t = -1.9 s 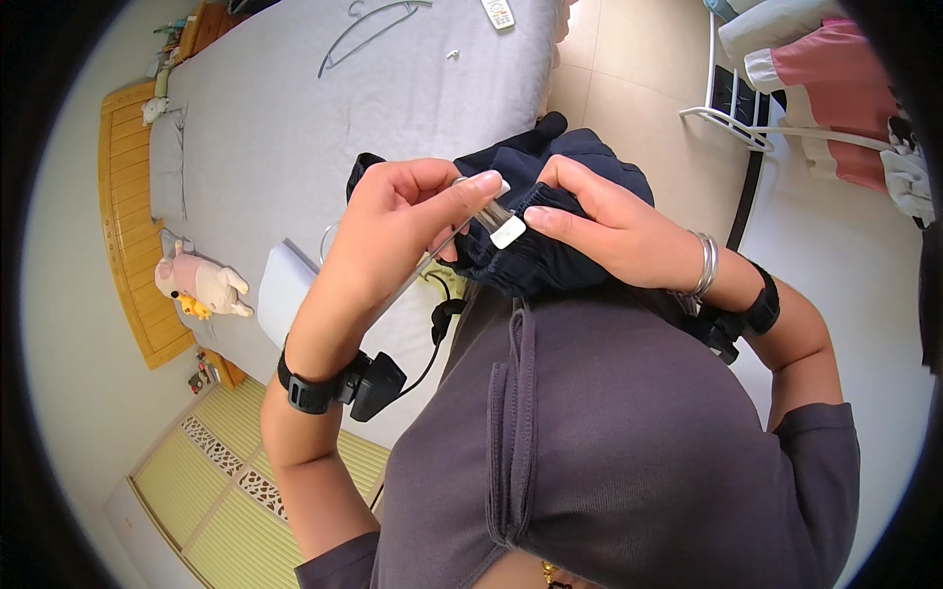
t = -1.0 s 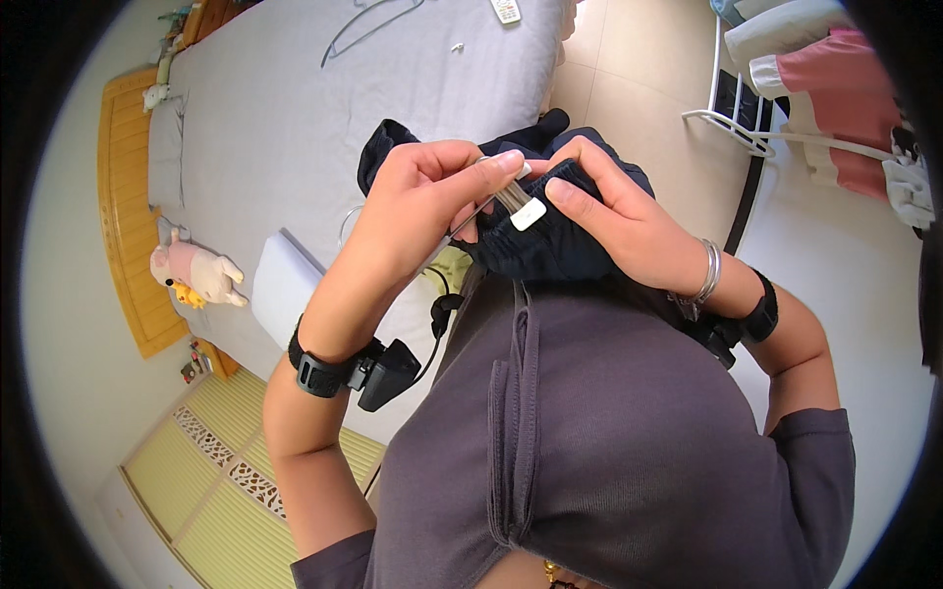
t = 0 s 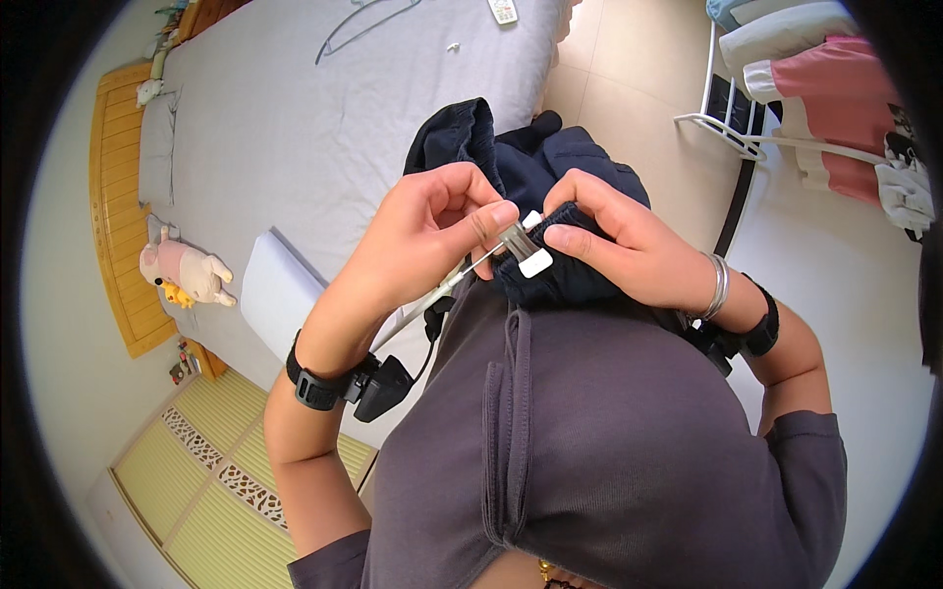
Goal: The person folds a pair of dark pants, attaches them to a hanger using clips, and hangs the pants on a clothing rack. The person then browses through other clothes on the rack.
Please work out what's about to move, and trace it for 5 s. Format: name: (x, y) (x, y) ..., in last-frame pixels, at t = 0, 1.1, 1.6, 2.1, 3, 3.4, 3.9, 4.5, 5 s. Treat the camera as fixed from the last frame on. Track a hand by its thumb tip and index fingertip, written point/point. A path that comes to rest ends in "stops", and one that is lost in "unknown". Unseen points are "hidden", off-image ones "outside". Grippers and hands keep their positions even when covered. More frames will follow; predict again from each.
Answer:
dark navy shorts: (542, 194) (519, 196) (553, 202) (502, 122) (465, 107) (476, 129) (444, 189) (419, 198) (436, 221)
white clip hanger: (405, 320) (443, 301) (390, 378) (426, 104) (467, 19) (479, 60) (414, 97) (379, 131) (444, 135)
left hand: (517, 209)/(502, 220) (365, 177)/(368, 151) (617, 131)/(614, 125) (397, 59)/(400, 43) (260, 118)/(268, 89) (312, 136)/(300, 117) (391, 164)/(357, 136) (354, 158)/(336, 143) (387, 176)/(382, 182)
right hand: (551, 236)/(548, 227) (632, 247)/(644, 229) (600, 298)/(590, 270) (666, 143)/(659, 134) (694, 47)/(666, 41) (676, 80)/(664, 42) (370, 118)/(378, 77) (361, 87)/(369, 102) (396, 167)/(402, 158)

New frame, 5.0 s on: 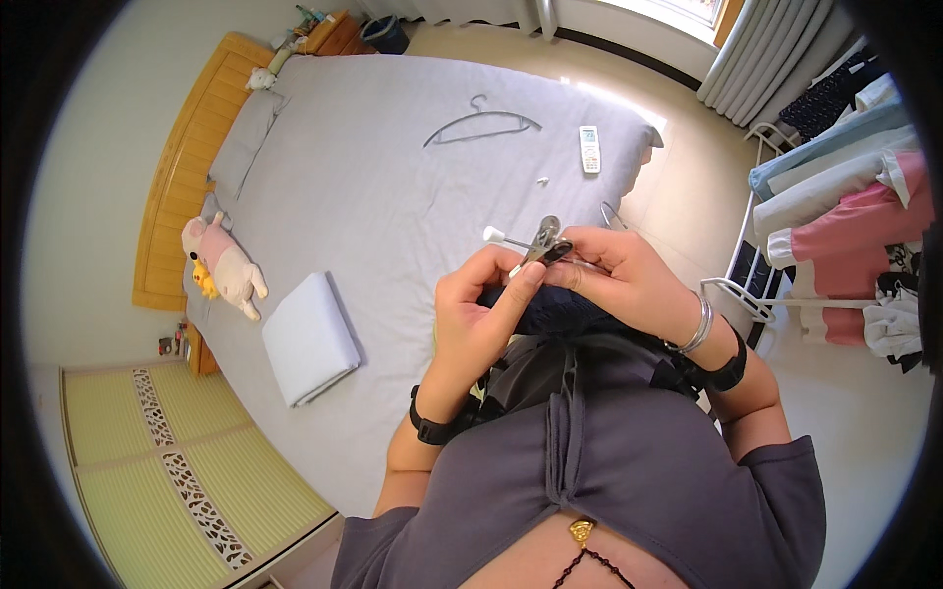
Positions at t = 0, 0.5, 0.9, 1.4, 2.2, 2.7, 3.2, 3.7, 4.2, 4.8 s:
dark navy shorts: (560, 312) (549, 310) (555, 311) (560, 308) (545, 314) (530, 315) (524, 310) (555, 333) (567, 308) (583, 274)
white clip hanger: (582, 262) (565, 263) (552, 264) (577, 270) (548, 277) (542, 277) (544, 276) (606, 287) (635, 246) (629, 200)
left hand: (543, 274)/(531, 277) (511, 266)/(510, 281) (500, 267)/(497, 283) (495, 318)/(487, 288) (464, 297)/(456, 280) (459, 286)/(450, 277) (466, 289)/(454, 275) (507, 319)/(497, 302) (509, 283)/(503, 259) (505, 249)/(503, 219)
right hand: (550, 271)/(547, 266) (554, 270)/(552, 274) (547, 273)/(536, 256) (520, 233)/(513, 217) (503, 264)/(511, 250) (492, 278)/(499, 251) (523, 288)/(528, 280) (540, 311)/(547, 308) (552, 273)/(563, 259) (573, 220)/(579, 192)

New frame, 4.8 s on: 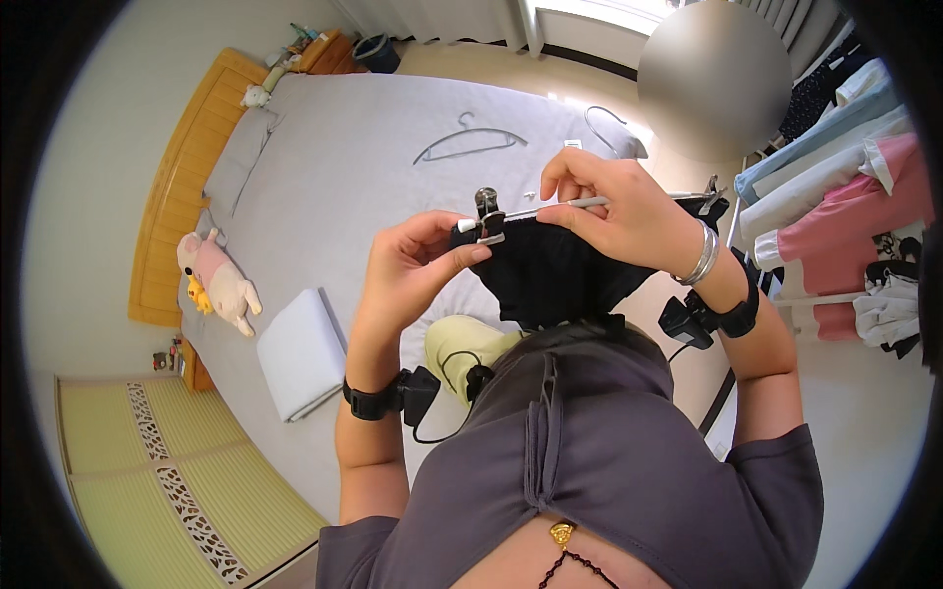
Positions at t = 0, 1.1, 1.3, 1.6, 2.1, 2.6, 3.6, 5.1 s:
dark navy shorts: (560, 272) (552, 296) (552, 288) (534, 290) (549, 250) (580, 112) (570, 239) (530, 287)
white clip hanger: (601, 200) (587, 243) (583, 246) (534, 245) (499, 202) outside (661, 141) (599, 235)
left hand: (486, 251)/(483, 224) (510, 263)/(501, 239) (474, 272)/(468, 248) (424, 275)/(419, 257) (379, 269)/(372, 240) (361, 107)/(335, 63) (482, 118)/(450, 57) (445, 264)/(459, 230)
right hand: (549, 222)/(553, 195) (531, 241)/(529, 199) (647, 188)/(660, 153) (625, 258)/(619, 235) (641, 173)/(640, 158) outside (560, 24)/(518, 30) (530, 130)/(524, 150)

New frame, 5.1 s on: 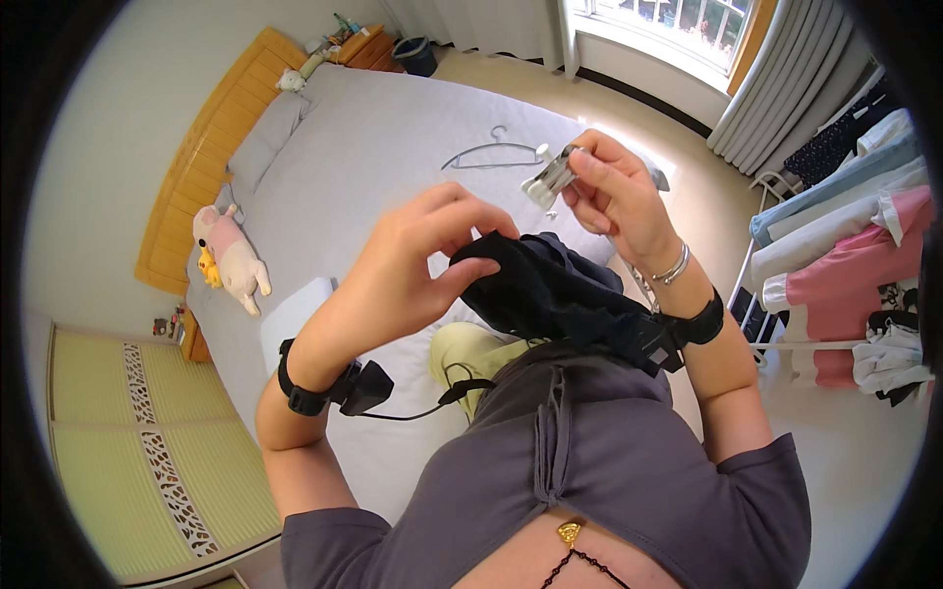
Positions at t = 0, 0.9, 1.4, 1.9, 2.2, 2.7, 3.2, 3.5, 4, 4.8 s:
dark navy shorts: (560, 297) (576, 299) (548, 289) (550, 291) (542, 289) (549, 282) (553, 275) (567, 259) (651, 157) (784, 194)
white clip hanger: (626, 258) (627, 254) (581, 265) (579, 267) (580, 261) (591, 254) (586, 239) (601, 193) (713, 29) hidden
left hand: (483, 267)/(502, 237) (495, 374)/(488, 344) (488, 280)/(481, 253) (491, 258)/(486, 245) (488, 244)/(481, 237) (467, 230)/(460, 224) (458, 203)/(454, 198) (449, 182)/(446, 172) (525, 141)/(493, 77) (575, 116)/(590, 137)
right hand: (575, 154)/(567, 172) (571, 163)/(568, 181) (526, 212)/(533, 224) (527, 238)/(542, 239) (518, 237)/(529, 235) (615, 216)/(612, 210) (627, 253)/(621, 250) (629, 214)/(631, 208) (769, 59)/(771, 44) unknown

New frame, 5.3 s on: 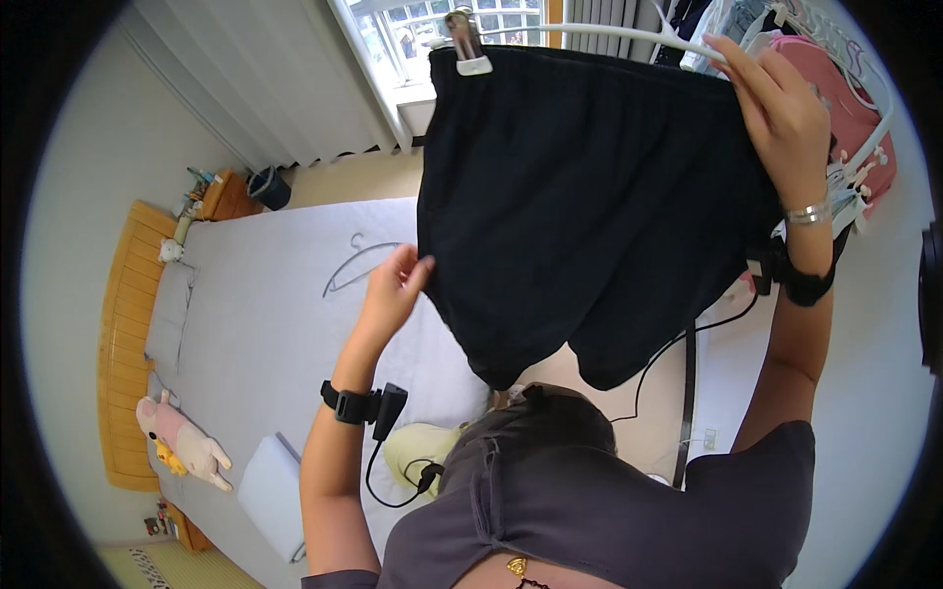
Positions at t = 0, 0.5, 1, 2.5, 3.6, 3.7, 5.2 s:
dark navy shorts: (589, 206) (560, 256) (528, 261) (647, 325) (666, 26) (671, 18) (634, 14)
white clip hanger: (663, 38) (594, 182) (547, 204) (626, 298) (648, 2) outside (621, 4)
left hand: (425, 264)/(419, 269) (437, 395)/(446, 397) (442, 370)/(448, 367) (620, 305)/(615, 299) (649, 7)/outside (659, 4)/outside (621, 7)/outside
right hand: (735, 71)/(717, 36) (643, 183)/(642, 177) (579, 206)/(603, 206) (673, 274)/(680, 256) (807, 79)/(804, 66) (801, 31)/(797, 22) (701, 27)/(700, 24)

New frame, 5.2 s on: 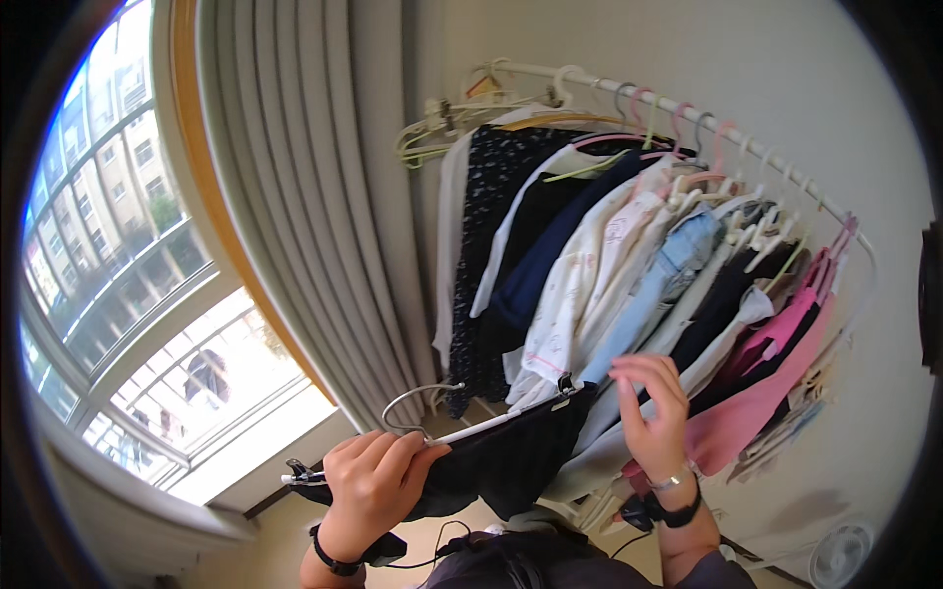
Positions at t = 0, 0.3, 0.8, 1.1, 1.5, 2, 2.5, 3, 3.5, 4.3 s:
dark navy shorts: (486, 464) (406, 478) (366, 399) (353, 357) (360, 312) (370, 286) (355, 279) (360, 283) (355, 292) (353, 303)
white clip hanger: (435, 440) (347, 478) (327, 372) (321, 335) (330, 294) (350, 267) (336, 258) (335, 259) (327, 270) (332, 277)
white shirt on white hanger: (449, 236) (449, 236) (451, 209) (432, 187) (370, 140) stops
black floral garment on wooden hanger: (479, 250) (479, 250) (479, 250) (479, 250) (502, 216) (507, 197) (452, 174) (409, 137) stops
black garment on gray hanger: (530, 221) (530, 221) (530, 221) (530, 221) (521, 214) (559, 224) (559, 224) (566, 231) (539, 214) (510, 218)
left hand: (438, 446)/(416, 450) (364, 475)/(342, 481) (332, 381)/(307, 379) (321, 342)/(300, 337) (329, 299)/(314, 287) (348, 276)/(338, 257) (336, 267)/(327, 251) (335, 267)/(323, 256) (328, 280)/(315, 266) (334, 287)/(320, 275)
right hand: (621, 383)/(615, 377) (469, 251)/(475, 215) (536, 65)/(572, 69) (489, 65)/(495, 69) (590, 91)/(608, 72) (596, 107)/(625, 99) (548, 95)/(575, 83) (649, 117)/(666, 104) (566, 99)/(589, 83) (528, 84)/(551, 78)

